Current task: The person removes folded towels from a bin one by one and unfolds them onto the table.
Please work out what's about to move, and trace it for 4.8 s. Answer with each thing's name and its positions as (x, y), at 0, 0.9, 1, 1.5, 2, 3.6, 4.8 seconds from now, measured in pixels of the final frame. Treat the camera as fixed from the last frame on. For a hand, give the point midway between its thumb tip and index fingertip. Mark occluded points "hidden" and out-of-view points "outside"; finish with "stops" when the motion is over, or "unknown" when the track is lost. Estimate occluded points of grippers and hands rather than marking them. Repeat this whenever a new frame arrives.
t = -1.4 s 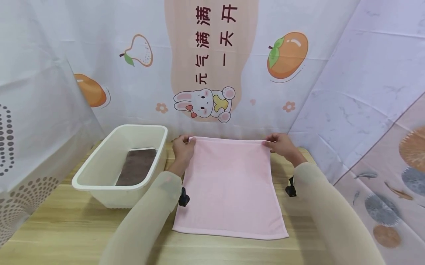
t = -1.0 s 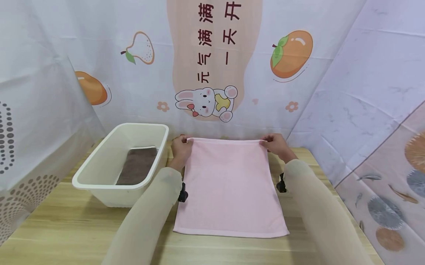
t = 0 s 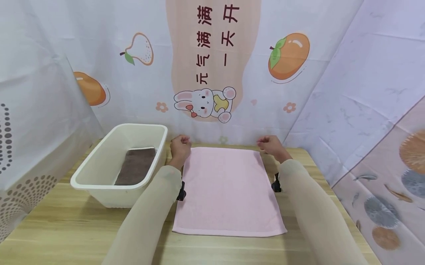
left hand: (188, 140) (192, 117) (191, 114) (175, 107) (152, 116) (129, 159) (132, 163)
right hand: (257, 143) (246, 136) (243, 135) (222, 137) (197, 142) (149, 160) (149, 160)

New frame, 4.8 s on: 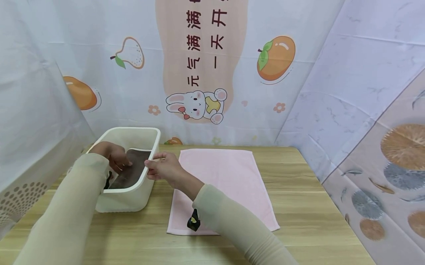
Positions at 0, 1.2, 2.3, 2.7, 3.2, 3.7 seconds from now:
brown and green-striped panda towel: (131, 169) (125, 162) (112, 134) (118, 123) (138, 113) (162, 126)
left hand: (125, 167) (124, 148) (107, 109) (112, 98) (129, 86) (156, 98)
right hand: (142, 163) (144, 162) (144, 161) (149, 160) (177, 156) (206, 156)

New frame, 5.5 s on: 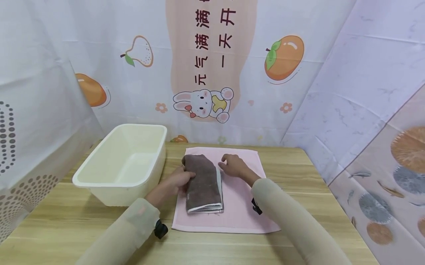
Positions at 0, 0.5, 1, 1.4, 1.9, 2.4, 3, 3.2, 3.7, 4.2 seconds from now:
brown and green-striped panda towel: (203, 183) (202, 187) (200, 181) (200, 185) (201, 184) (209, 182) (228, 183) (231, 186) stops
left hand: (191, 174) (190, 179) (187, 169) (183, 175) (187, 175) (194, 172) (213, 173) (215, 176) (221, 176) (243, 197)
right hand: (219, 164) (207, 172) (205, 164) (209, 175) (208, 177) (214, 174) (235, 175) (239, 178) (242, 180) (243, 179)

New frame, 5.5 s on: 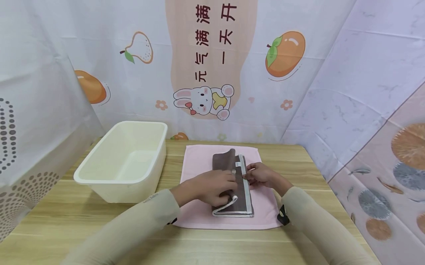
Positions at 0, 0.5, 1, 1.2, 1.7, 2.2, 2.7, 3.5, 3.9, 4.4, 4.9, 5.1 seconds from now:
brown and green-striped panda towel: (234, 183) (218, 183) (218, 183) (217, 183) (217, 184) (217, 184) (218, 183) (237, 178) (260, 181) (286, 193) (287, 200) (289, 200)
left hand: (228, 197) (185, 207) (190, 204) (193, 190) (185, 177) (188, 177) (191, 173) (211, 165) (232, 169) (256, 181) (257, 194) (261, 198)
right hand: (242, 177) (242, 176) (242, 176) (242, 177) (242, 180) (241, 179) (241, 177) (259, 169) (281, 172) (311, 185) (316, 197) (316, 196)

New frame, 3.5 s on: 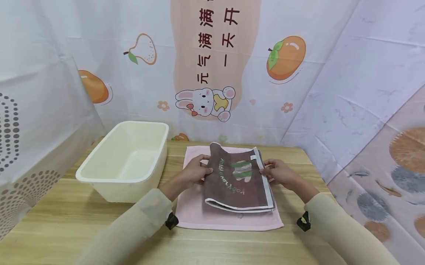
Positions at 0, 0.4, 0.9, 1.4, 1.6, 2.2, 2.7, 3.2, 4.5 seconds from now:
brown and green-striped panda towel: (238, 179) (260, 182) (286, 195) (286, 201) (288, 202) (289, 204) (288, 204) (287, 201) (286, 201)
left hand: (212, 166) (232, 170) (257, 182) (257, 195) (261, 200) (255, 191) (292, 209) (326, 234) (330, 237)
right hand: (259, 171) (281, 174) (311, 187) (315, 199) (315, 199) (317, 201) stops

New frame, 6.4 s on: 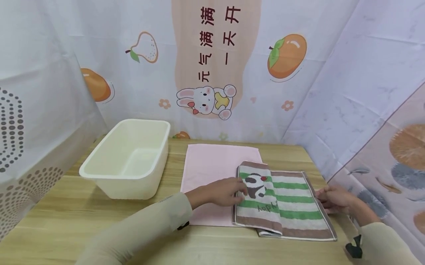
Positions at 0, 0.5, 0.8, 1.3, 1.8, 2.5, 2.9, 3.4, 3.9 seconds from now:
brown and green-striped panda towel: (279, 201) (279, 201) (279, 202) (279, 201) (275, 201) (254, 200) (253, 201) (253, 200) (253, 198)
left hand: (244, 200) (241, 167) (238, 167) (246, 170) (238, 165) (195, 163) (189, 176) (189, 170) (188, 167)
right hand: (318, 198) (318, 198) (317, 198) (317, 198) (317, 198) (317, 198) (316, 197) (310, 190) (311, 182)

